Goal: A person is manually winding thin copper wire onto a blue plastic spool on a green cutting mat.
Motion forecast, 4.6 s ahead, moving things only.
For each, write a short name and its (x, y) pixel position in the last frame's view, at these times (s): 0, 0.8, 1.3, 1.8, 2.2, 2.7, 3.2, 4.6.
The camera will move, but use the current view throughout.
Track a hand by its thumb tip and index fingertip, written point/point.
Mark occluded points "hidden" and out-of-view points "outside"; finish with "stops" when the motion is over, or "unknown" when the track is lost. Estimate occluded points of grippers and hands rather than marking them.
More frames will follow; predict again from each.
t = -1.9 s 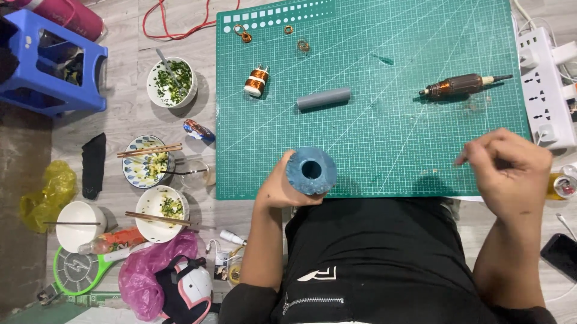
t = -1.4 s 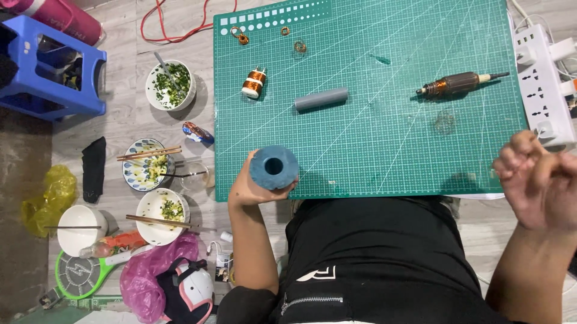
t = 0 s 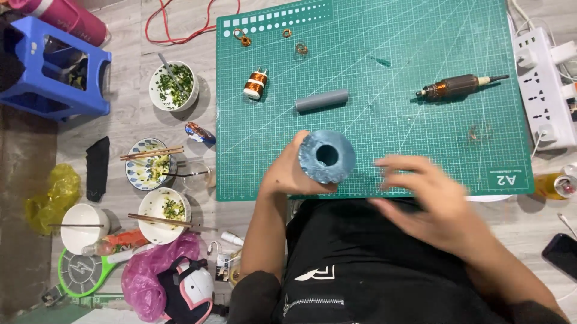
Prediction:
blue plastic spool of copper wire: (326, 157) (340, 151) (329, 147) (350, 160) (369, 185) (366, 158) (343, 162) (370, 205)
loose strand of thin copper wire: (479, 133) (497, 117) (494, 121) (496, 125) (497, 122) (488, 124) (477, 145) (379, 180)
left hand: (336, 188)/(324, 149) (347, 178)/(346, 158) (351, 168)/(347, 147) (364, 179)/(363, 135) (357, 180)/(379, 149) (365, 166)/(356, 136) (331, 165)/(328, 138) (361, 204)/(370, 179)
right hand: (383, 199)/(393, 185) (363, 183)/(375, 175) (382, 155)/(373, 155) (397, 147)/(389, 146) (401, 151)/(385, 144) (392, 195)/(382, 198) (363, 197)/(358, 203) (392, 168)/(382, 170)

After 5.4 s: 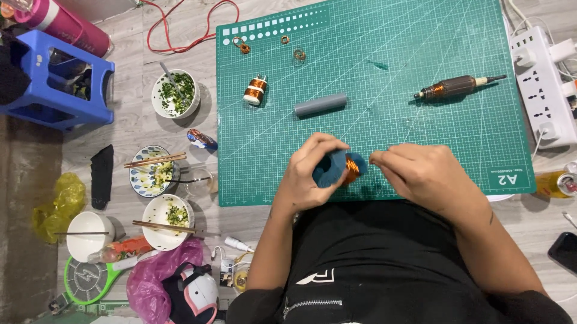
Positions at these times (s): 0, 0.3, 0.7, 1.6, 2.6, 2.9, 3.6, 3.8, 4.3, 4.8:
blue plastic spool of copper wire: (341, 168) (351, 190) (352, 155) (341, 154) (309, 148) (267, 143) (215, 152) (233, 155) (302, 159) (319, 160)
loose strand of thin copper wire: (368, 162) hidden hidden hidden hidden hidden hidden hidden (342, 156) (353, 140)
left hand: (349, 171)/(349, 147) (341, 179)/(351, 152) (346, 166)/(332, 143) (359, 169)/(350, 147) (330, 149)/(320, 133) (285, 141)/(271, 127) (229, 145)/(212, 137) (249, 147)/(232, 140) (327, 161)/(312, 149) (346, 156)/(332, 148)
right hand: (381, 159)/(378, 166) (370, 166)/(363, 174) (368, 151)/(370, 168) (396, 141)/(374, 143) (436, 119)/(437, 113) (561, 100)/(548, 97) (542, 111)/(539, 112) (496, 152)/(499, 149) (346, 169)/(340, 151) (362, 150)/(365, 148)

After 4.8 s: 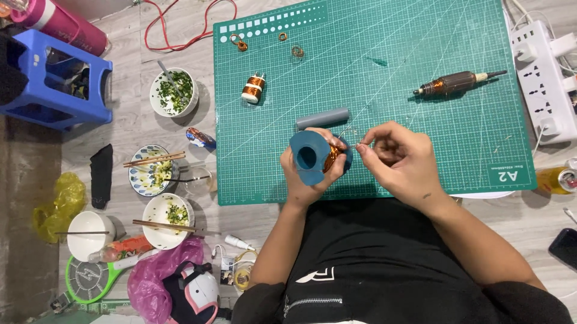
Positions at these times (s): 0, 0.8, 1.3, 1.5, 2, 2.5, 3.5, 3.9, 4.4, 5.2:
blue plastic spool of copper wire: (317, 157) (325, 153) (324, 146) (326, 147) (328, 148) (327, 145) (336, 149) (333, 149) (330, 147) (336, 147)
loose strand of thin copper wire: (352, 137) (351, 143) (344, 137) (350, 135) (355, 145) (355, 141) (365, 138) (362, 137) (363, 134) (363, 141)
left hand: (345, 153)/(331, 145) (354, 150)/(338, 140) (346, 145)/(332, 134) (349, 148)/(336, 136) (352, 147)/(345, 139) (350, 143)/(339, 134) (350, 150)/(343, 136) (344, 153)/(341, 134) (340, 150)/(334, 132) (353, 151)/(346, 137)
right hand: (361, 148)/(364, 145) (356, 141)/(356, 146) (363, 161)/(343, 141) (362, 143)/(355, 145) (360, 153)/(356, 153) (361, 149)/(359, 153) (368, 129)/(377, 133) (370, 131)/(377, 134) (378, 129)/(382, 131) (374, 140)/(366, 139)

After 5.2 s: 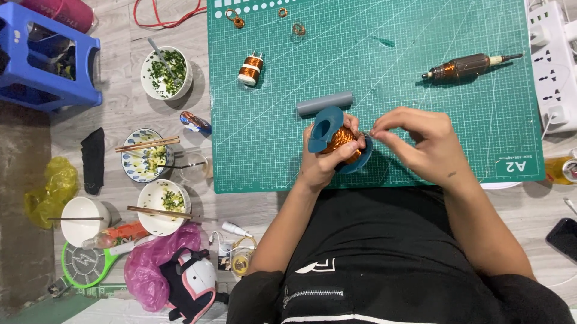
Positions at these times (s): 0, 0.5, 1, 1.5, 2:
right hand: (380, 131)/(372, 131) (388, 122)/(378, 119) (466, 96)/(467, 63) (423, 116)/(434, 89) (379, 136)/(375, 127)

